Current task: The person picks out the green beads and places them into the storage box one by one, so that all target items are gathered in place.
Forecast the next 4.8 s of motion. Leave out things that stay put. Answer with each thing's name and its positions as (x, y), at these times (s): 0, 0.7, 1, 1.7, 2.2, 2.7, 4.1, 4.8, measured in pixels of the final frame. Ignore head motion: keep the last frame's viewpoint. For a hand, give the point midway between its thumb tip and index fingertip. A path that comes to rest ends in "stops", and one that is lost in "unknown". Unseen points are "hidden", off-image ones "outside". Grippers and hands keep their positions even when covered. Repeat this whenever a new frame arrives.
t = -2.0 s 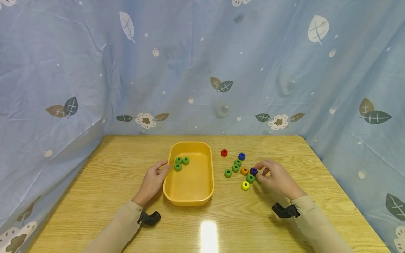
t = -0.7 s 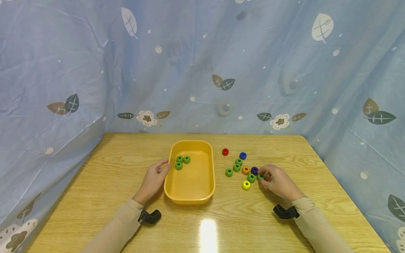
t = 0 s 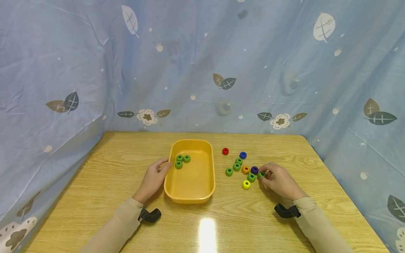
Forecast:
green bead: (261, 175) (252, 167) (244, 163) (223, 158) (209, 156) (196, 157) (187, 162) (187, 162)
right hand: (261, 177) (252, 169) (242, 165) (221, 159) (208, 158) (194, 159) (184, 165) (184, 165)

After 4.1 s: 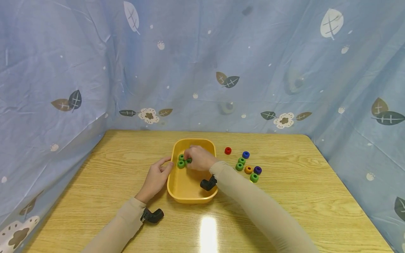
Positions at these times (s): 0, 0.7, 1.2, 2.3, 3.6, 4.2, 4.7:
right hand: (186, 164) (186, 164) (186, 161) (211, 153) (237, 162) (238, 165) (238, 167)

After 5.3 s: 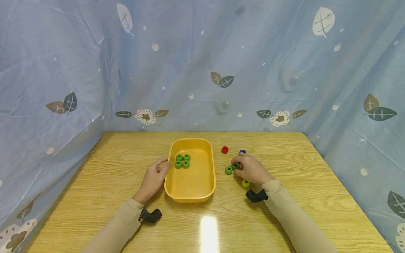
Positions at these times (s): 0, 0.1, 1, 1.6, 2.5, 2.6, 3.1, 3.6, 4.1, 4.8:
green bead: (236, 166) (236, 166) (236, 166) (230, 166) (225, 160) stops
green bead: (228, 170) (228, 170) (228, 170) (228, 170) (230, 170) (230, 170) (229, 168) (220, 163) (205, 159) (186, 162)
right hand: (234, 169) (234, 169) (234, 168) (232, 164) (228, 173) (227, 174) (226, 171) (219, 164) (202, 161) (182, 167)

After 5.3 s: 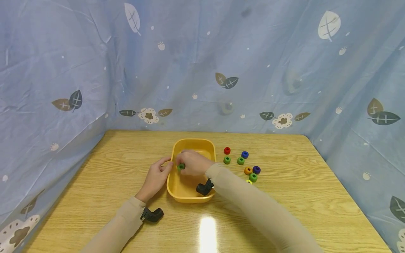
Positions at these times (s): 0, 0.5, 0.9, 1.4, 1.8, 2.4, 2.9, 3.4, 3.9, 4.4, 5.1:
right hand: (180, 170) (179, 171) (179, 170) (183, 168) (188, 164) (204, 158) (218, 153) (224, 154) (224, 158) (224, 161) (225, 164)

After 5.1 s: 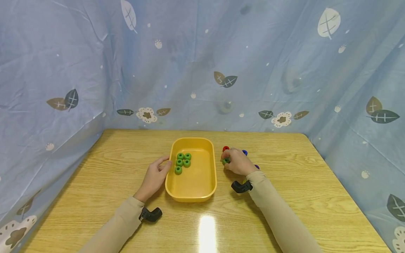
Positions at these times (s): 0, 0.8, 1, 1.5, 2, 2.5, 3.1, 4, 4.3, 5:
green bead: (226, 161) (226, 160) (225, 157) (224, 152) (217, 152) (205, 156) (193, 160) (186, 167) stops
right hand: (224, 163) (223, 163) (223, 160) (222, 155) (215, 154) (203, 158) (189, 164) (185, 171) (185, 171) (189, 163)

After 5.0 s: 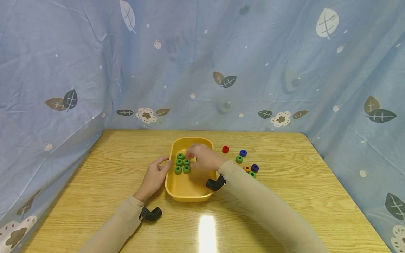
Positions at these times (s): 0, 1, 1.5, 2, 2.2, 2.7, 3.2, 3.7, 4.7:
right hand: (189, 163) (215, 156) (228, 155) (237, 156) (238, 156) (237, 160) (237, 162) (238, 162) (233, 159)

